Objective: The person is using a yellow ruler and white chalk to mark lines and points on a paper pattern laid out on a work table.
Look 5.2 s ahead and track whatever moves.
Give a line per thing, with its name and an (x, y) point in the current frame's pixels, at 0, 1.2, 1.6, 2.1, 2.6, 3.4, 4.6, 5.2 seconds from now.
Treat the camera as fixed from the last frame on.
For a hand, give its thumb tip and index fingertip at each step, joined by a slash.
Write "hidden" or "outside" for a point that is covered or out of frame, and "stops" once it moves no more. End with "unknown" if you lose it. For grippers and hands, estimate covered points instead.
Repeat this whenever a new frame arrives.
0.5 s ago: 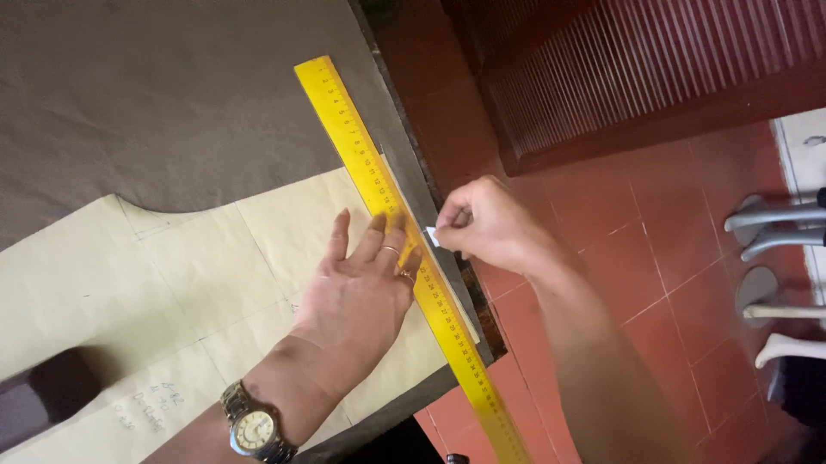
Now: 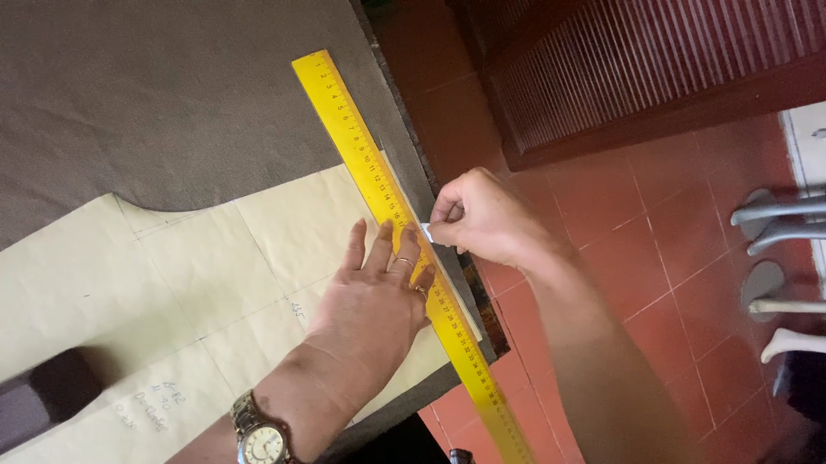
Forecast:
yellow ruler: (417, 268) (411, 260) (409, 255) (409, 249) (408, 246) (404, 243) (409, 242) (409, 238)
white tailor's chalk: (427, 232) (437, 251) (463, 279) (453, 265) (466, 290) (461, 284) (472, 299) (486, 310)
left hand: (422, 322)/(424, 283) (436, 343)/(442, 292) (438, 342)/(443, 285) (452, 358)/(450, 291) (450, 353)/(450, 293) (458, 366)/(455, 305) (439, 361)/(466, 314) (433, 371)/(470, 321)
right hand: (431, 233)/(434, 235) (442, 252)/(448, 259) (468, 279)/(475, 293) (462, 267)/(465, 276) (477, 292)/(482, 303) (473, 287)/(475, 295) (479, 305)/(487, 315) (493, 314)/(497, 323)

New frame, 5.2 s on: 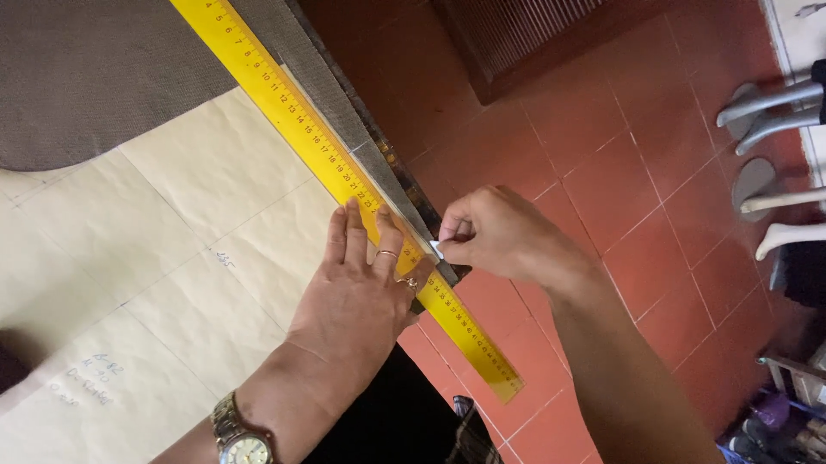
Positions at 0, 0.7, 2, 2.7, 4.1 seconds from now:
white tailor's chalk: (436, 249) (450, 258) (482, 254) (476, 251) (469, 252)
left hand: (396, 320)/(429, 264) (402, 315)/(434, 261) (404, 326)/(435, 263) (411, 323)/(441, 267) (425, 316)/(439, 266)
right hand: (444, 252)/(449, 260) (462, 259)/(463, 269) (486, 258)/(491, 264) (478, 256)/(478, 259) (471, 255)/(473, 261)

